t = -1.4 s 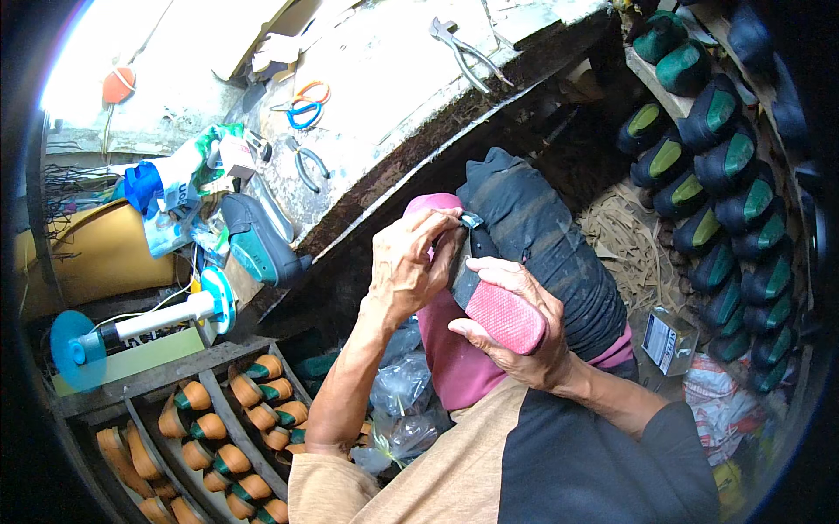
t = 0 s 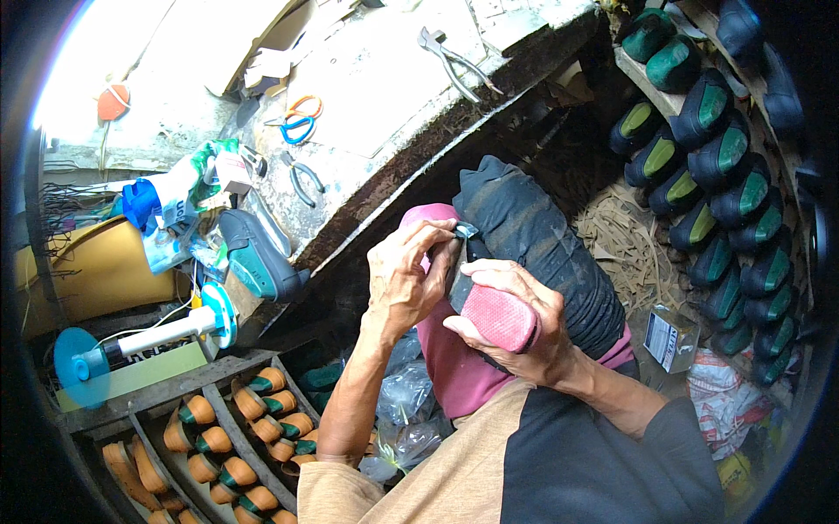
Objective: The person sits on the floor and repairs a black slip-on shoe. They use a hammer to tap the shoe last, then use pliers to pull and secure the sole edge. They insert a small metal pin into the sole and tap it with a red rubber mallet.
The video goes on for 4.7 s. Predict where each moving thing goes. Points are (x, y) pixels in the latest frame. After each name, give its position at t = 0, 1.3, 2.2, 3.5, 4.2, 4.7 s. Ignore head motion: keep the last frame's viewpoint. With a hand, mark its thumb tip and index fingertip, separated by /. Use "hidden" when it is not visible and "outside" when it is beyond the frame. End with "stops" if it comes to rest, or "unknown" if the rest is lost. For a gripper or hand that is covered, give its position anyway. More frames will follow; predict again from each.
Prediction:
red-handled knife: (486, 308) (498, 308) (516, 310) (487, 316) (514, 300) (520, 278)
black loafer on green last: (472, 269) (469, 277) (479, 310) (471, 283) (483, 306) (489, 305)
right hand: (451, 332)/(475, 278) (468, 317)/(482, 282) (499, 312)/(497, 284) (453, 335)/(475, 283) (487, 297)/(495, 273) (498, 275)/(498, 254)

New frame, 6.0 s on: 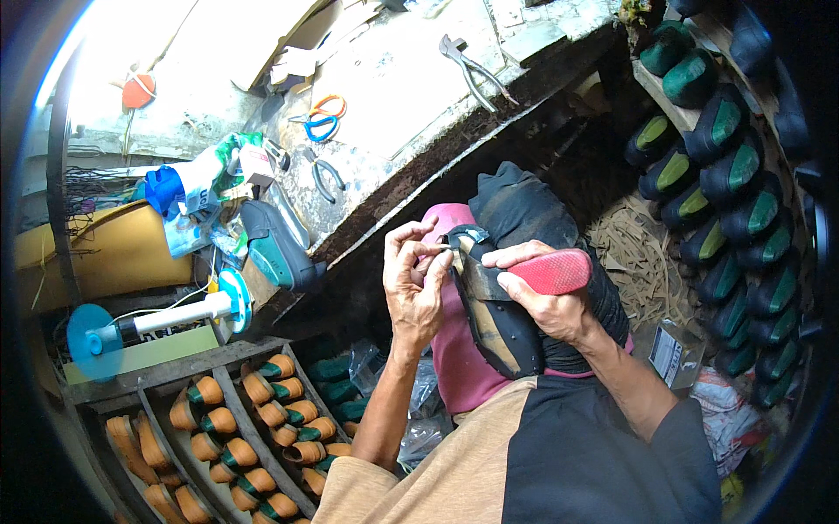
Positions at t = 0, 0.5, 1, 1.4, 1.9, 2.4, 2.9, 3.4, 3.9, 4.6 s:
red-handled knife: (527, 278) (523, 257) (531, 248) (528, 233) (532, 239) (533, 237) (524, 214) (515, 215) (507, 205) (509, 207)
black loafer on green last: (493, 307) (493, 305) (489, 301) (486, 301) (489, 302) (489, 301) (490, 294) (492, 293) (497, 288) (501, 290)
left hand: (449, 256)/(444, 253) (453, 264)/(447, 264) (461, 276)/(454, 274) (455, 272)/(450, 249) (460, 259)/(456, 248) (468, 267)/(458, 259) (472, 278)/(461, 271) (478, 281)/(465, 272) (484, 287)/(470, 281) (487, 291)/(473, 284)
right hand: (504, 278)/(496, 268) (499, 253)/(495, 240) (508, 253)/(500, 241) (506, 241)/(492, 236) (508, 246)/(497, 236) (513, 247)/(504, 232) (517, 237)/(503, 225) (508, 236)/(490, 224) (508, 229)/(492, 226) (508, 230)/(496, 228)

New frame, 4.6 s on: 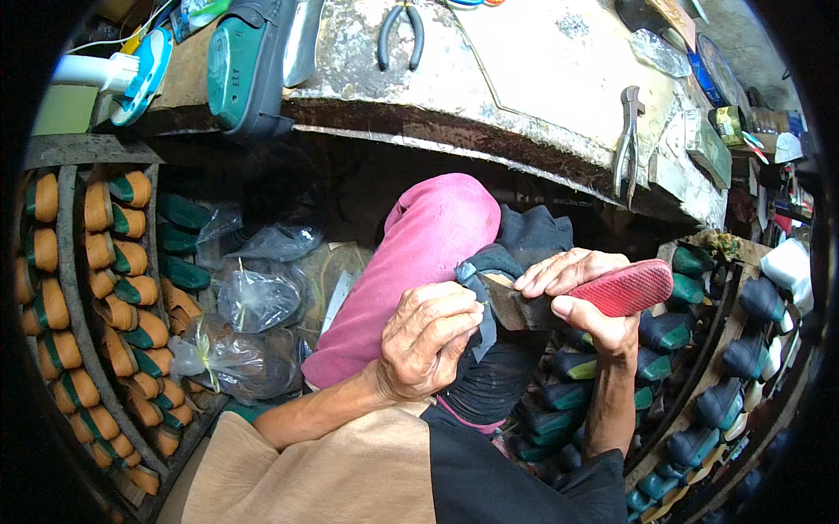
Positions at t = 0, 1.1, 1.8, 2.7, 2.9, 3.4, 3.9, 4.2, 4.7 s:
red-handled knife: (579, 299) (577, 289) (554, 280) (570, 268) (565, 263) (553, 293) (561, 283) (540, 281) (550, 283)
dark leather scrap strip: (484, 325) (487, 323) (482, 318) (492, 318) (491, 317) (482, 313) (487, 313) (490, 313) (480, 307)
right hand: (558, 312)/(549, 298) (555, 294)/(555, 295) (528, 299)/(522, 292) (542, 292)/(536, 284) (536, 292)/(532, 282) (526, 307)/(518, 295) (536, 310)/(535, 295) (524, 317)/(522, 294) (524, 306)/(514, 296)

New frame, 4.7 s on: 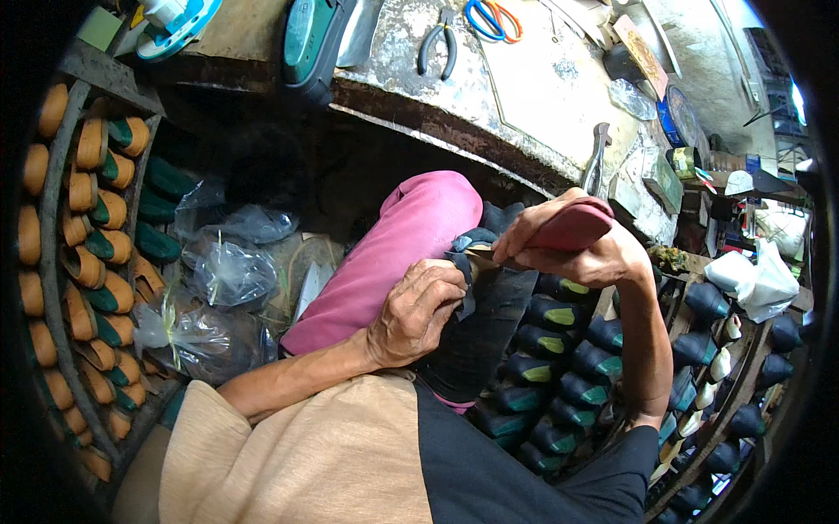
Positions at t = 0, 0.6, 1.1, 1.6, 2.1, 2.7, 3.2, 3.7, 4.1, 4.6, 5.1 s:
red-handled knife: (551, 236) (520, 240) (623, 275) (650, 171) (631, 153) (635, 163) stops
black loafer on green last: (459, 308) (461, 310) (440, 300) (445, 301) (435, 303) (454, 328) (478, 298) (450, 274) (452, 279) (444, 285) (449, 277)
dark leather scrap strip: (465, 286) (422, 263) (385, 244) hidden hidden (418, 220) stops
left hand: (449, 302)/(460, 294) (463, 305)/(475, 295) (370, 257)/(381, 233) (481, 261)/(479, 219) (481, 260)/(497, 246) (507, 294)/(523, 243) (455, 300)/(473, 234) (429, 228)/(454, 224) (454, 273)/(452, 227) (451, 292)/(442, 231) (453, 282)/(449, 231)
right hand: (520, 268)/(512, 259) (502, 267)/(515, 252) (579, 265)/(579, 260) (636, 177)/(649, 170) (619, 165)/(628, 160) (484, 354)/(473, 350) (483, 325)/(473, 282) (417, 305)/(475, 262) (469, 290)/(459, 262) (458, 288)/(449, 264) (466, 308)/(481, 279)

